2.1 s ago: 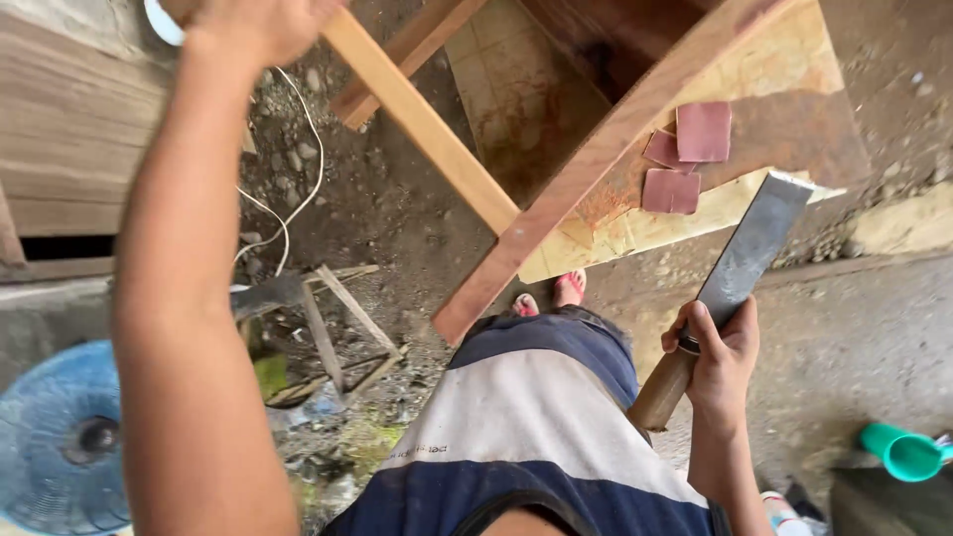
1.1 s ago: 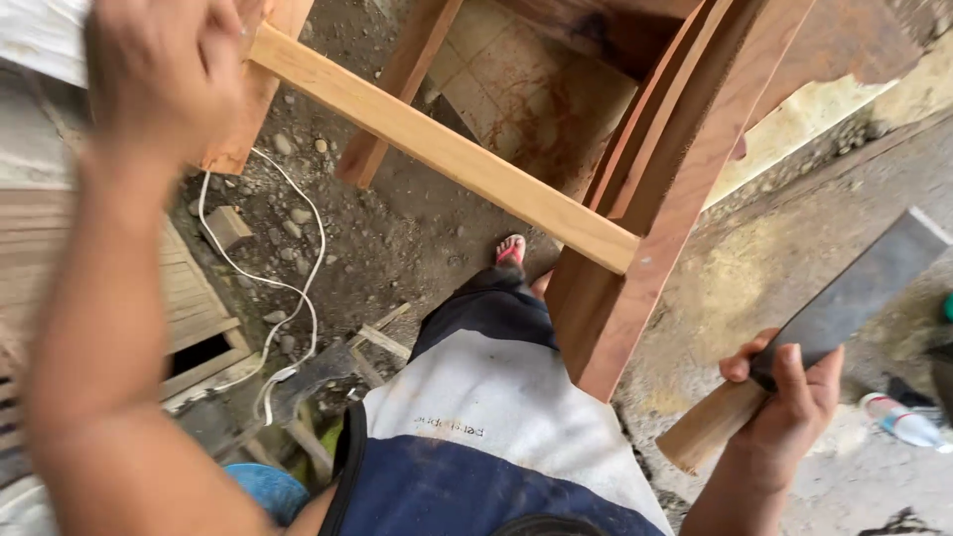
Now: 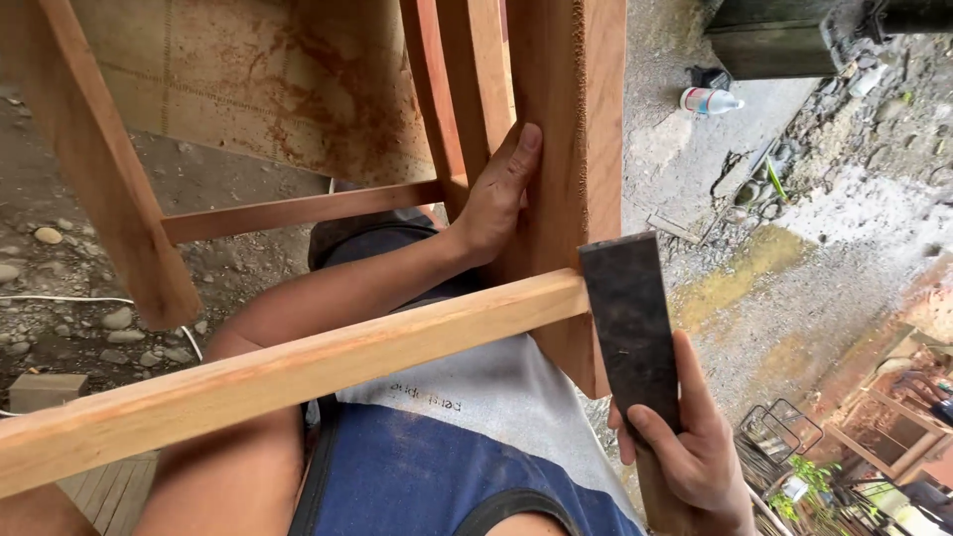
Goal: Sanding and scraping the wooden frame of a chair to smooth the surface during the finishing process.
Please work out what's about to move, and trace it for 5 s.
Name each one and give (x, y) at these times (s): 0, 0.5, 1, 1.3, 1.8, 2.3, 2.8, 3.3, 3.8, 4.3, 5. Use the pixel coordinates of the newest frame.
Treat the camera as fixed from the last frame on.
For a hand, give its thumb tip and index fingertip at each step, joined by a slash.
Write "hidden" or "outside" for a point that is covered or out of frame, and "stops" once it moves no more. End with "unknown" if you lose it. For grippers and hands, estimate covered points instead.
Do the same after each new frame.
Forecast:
wooden chair frame: (450, 164) (444, 173) (449, 177) (443, 176) (440, 172) (429, 173) (424, 173) (426, 174) (429, 175) stops
wide chisel with wooden handle: (642, 384) (638, 383) (636, 371) (639, 352) (636, 346) (637, 363) (627, 364) (625, 355) (635, 354) (633, 351) (664, 329)
left hand: (531, 132)/(563, 131) (530, 133)/(565, 119) (530, 132)/(567, 115) (530, 131)/(565, 111) (529, 134)/(563, 110) (526, 132)/(564, 109) (525, 134)/(566, 115) (525, 138)/(566, 118) (525, 137)/(562, 112) (526, 136)/(565, 114) (527, 135)/(561, 106)
right hand: (638, 413)/(686, 333) (632, 403)/(679, 326) (631, 395)/(678, 318) (632, 377)/(685, 296) (630, 365)/(684, 284) (630, 388)/(687, 308) (616, 385)/(679, 310) (614, 376)/(678, 298) (634, 382)/(690, 300) (628, 374)/(683, 292) (653, 364)/(722, 282)

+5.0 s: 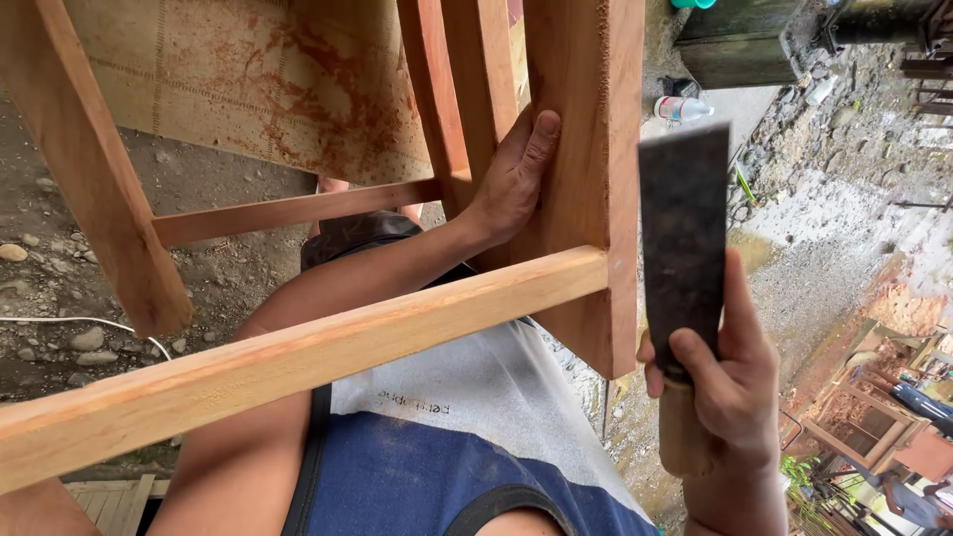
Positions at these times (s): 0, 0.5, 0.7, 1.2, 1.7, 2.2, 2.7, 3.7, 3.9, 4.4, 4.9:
wide chisel with wooden handle: (685, 302) (656, 301) (660, 308) (681, 245) (660, 342) (660, 329) (702, 275) (682, 321) (657, 357) (658, 331) (684, 361)
left hand: (547, 117)/(571, 93) (547, 119)/(574, 103) (548, 117)/(577, 106) (548, 117)/(572, 98) (548, 119)/(574, 106) (548, 120)/(577, 112) (548, 118)/(572, 93) (549, 119)/(577, 110) (548, 120)/(576, 104) (549, 118)/(576, 112) (551, 123)/(580, 122)
right hand: (676, 337)/(739, 253) (656, 337)/(700, 254) (659, 340)/(702, 255) (673, 289)/(734, 203) (662, 369)/(699, 289) (659, 359)/(699, 279) (690, 316)/(758, 235) (672, 359)/(733, 283) (653, 382)/(703, 307) (653, 358)/(701, 281) (679, 378)/(717, 297)

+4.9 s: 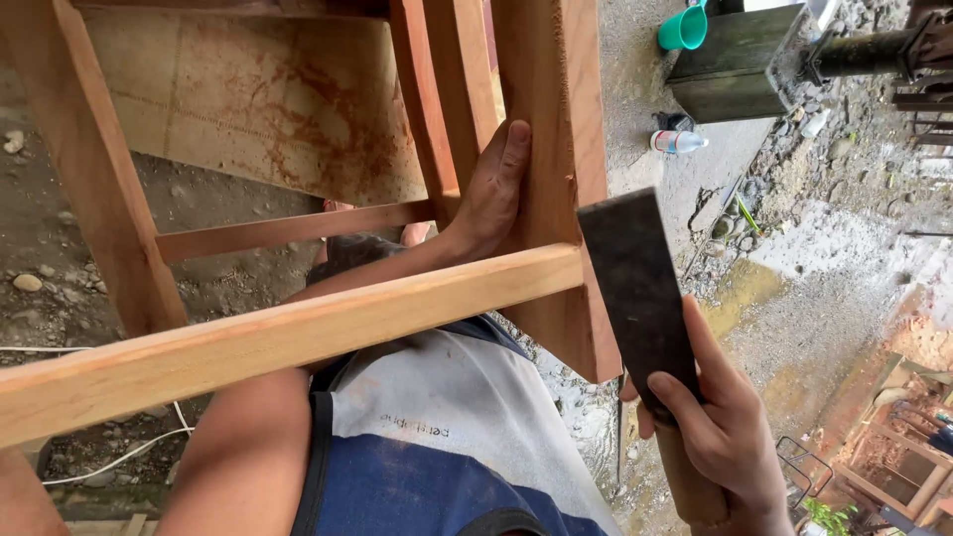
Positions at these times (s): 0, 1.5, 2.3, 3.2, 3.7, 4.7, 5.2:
wooden chair frame: (441, 179) (424, 166) (416, 162) (416, 166) (412, 166) (421, 163) (423, 164)
wide chisel with wooden handle: (661, 357) (637, 319) (630, 308) (629, 326) (624, 326) (630, 314) (631, 276)
left hand: (518, 127)/(551, 130) (563, 186)/(514, 75) (568, 192)/(514, 74) (564, 202)/(516, 79) stops
right hand: (657, 376)/(690, 291) (625, 346)/(679, 253) (620, 334)/(666, 246) (620, 355)/(673, 272) (614, 350)/(670, 269) (626, 338)/(668, 255) (631, 303)/(678, 221)

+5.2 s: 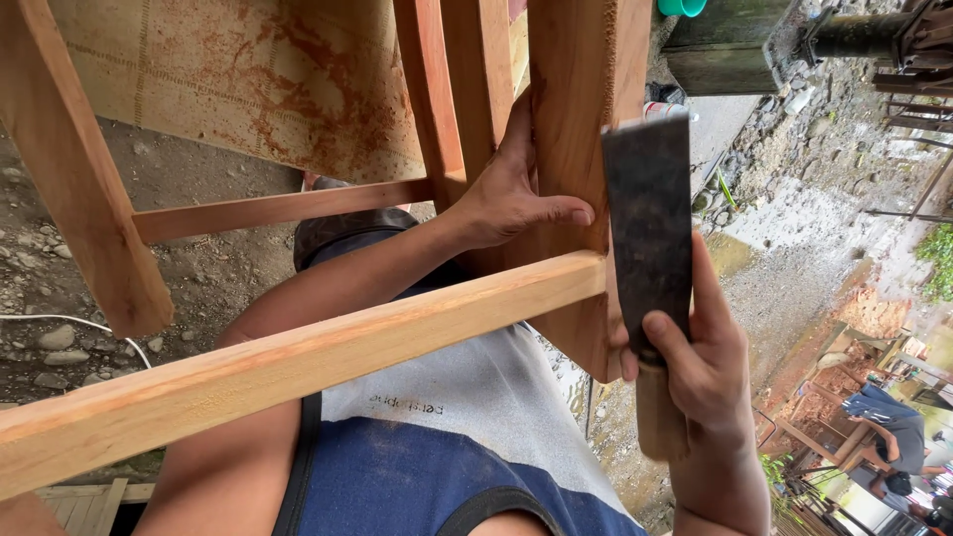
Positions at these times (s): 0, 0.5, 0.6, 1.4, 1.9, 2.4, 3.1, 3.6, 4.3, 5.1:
wide chisel with wooden handle: (655, 289) (684, 314) (666, 328) (651, 321) (649, 327) (664, 269) (699, 329) (656, 344) (652, 334) (676, 334)
left hand: (589, 212)/(545, 71) (598, 226)/(543, 73) (591, 239)/(548, 85) (592, 226)/(543, 85) (591, 227)/(542, 84) (591, 228)/(540, 83) (612, 149)/(561, 60) (597, 229)/(541, 85) (596, 226)/(542, 84) (599, 218)/(542, 80)
right hand: (654, 316)/(706, 236) (676, 344)/(742, 266) (660, 356)/(714, 276) (645, 347)/(701, 267) (649, 356)/(692, 271) (660, 307)/(715, 232) (685, 361)/(750, 280) (645, 371)/(699, 288) (645, 361)/(698, 282) (669, 362)/(731, 284)

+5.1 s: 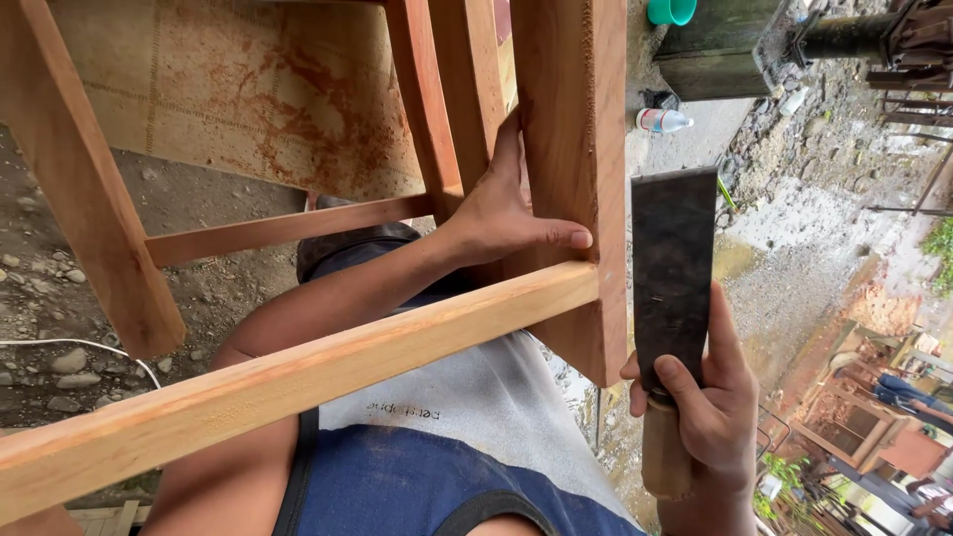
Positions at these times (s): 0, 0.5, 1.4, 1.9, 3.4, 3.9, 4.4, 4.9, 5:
wooden chair frame: (441, 176) (444, 168) (435, 169) (435, 166) (436, 153) (436, 154) (434, 149) (430, 165) (431, 163)
wide chisel with wooden handle: (670, 333) (666, 311) (647, 300) (650, 256) (652, 253) (649, 228) (677, 178) (666, 264) (660, 269)
left hand: (590, 225)/(531, 97) (560, 100)/(512, 10) (586, 185)/(550, 66) (587, 186)/(551, 69) (595, 162)/(554, 52) (595, 162)/(550, 48) (594, 143)/(548, 47) outside (552, 18)/outside
right hand: (664, 361)/(721, 284) (653, 341)/(707, 258) (641, 318)/(687, 232) (642, 278)/(695, 186) (644, 271)/(691, 174) (643, 249)/(696, 147) (668, 208)/(733, 103) (658, 285)/(718, 187) (646, 297)/(706, 196)

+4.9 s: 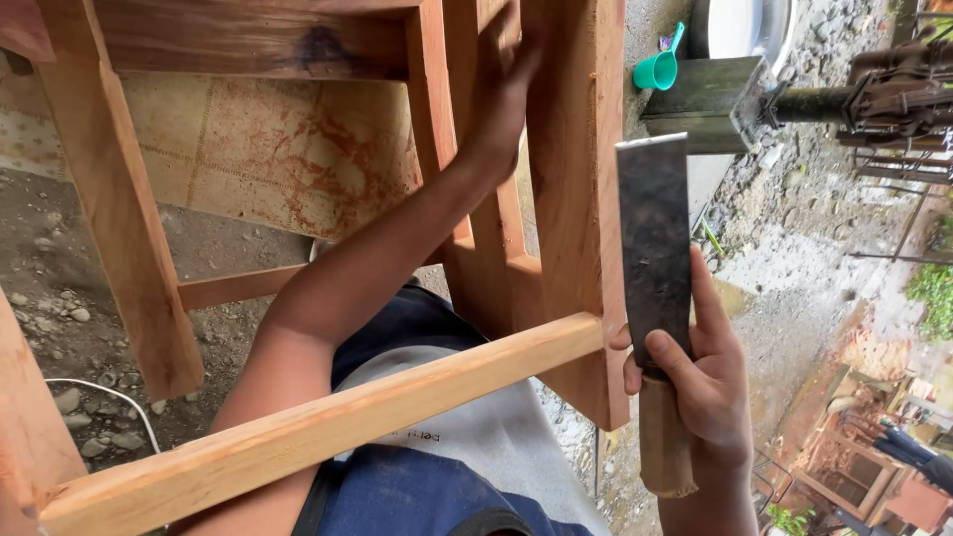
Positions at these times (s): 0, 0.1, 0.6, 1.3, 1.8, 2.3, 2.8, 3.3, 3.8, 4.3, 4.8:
wooden chair frame: (450, 223) (453, 223) (442, 212) (443, 217) (444, 218) (450, 217) (445, 208) (448, 206) (451, 211) (467, 219) (472, 218)
wide chisel with wooden handle: (660, 316) (655, 320) (638, 319) (636, 288) (700, 214) (641, 295) (641, 293) (695, 184) (700, 198) (651, 326) (645, 333)
left hand: (540, 29)/(512, 2) (561, 114)/(521, 52) (587, 184)/(548, 86) (583, 157)/(553, 85) (580, 129)/(568, 84) (589, 163)/(543, 62) (586, 157)/(544, 62) (583, 129)/(547, 61) (580, 127)/(523, 48) (593, 244)/(535, 125) (594, 228)/(539, 127)
right hand: (653, 334)/(701, 251) (643, 345)/(692, 258) (632, 333)/(675, 255) (630, 309)/(680, 230) (678, 242)/(758, 165) (637, 313)/(680, 233) (637, 308)/(680, 226) (679, 212)/(745, 130) (694, 234)/(750, 157) (654, 348)/(682, 271) (647, 350)/(669, 282)

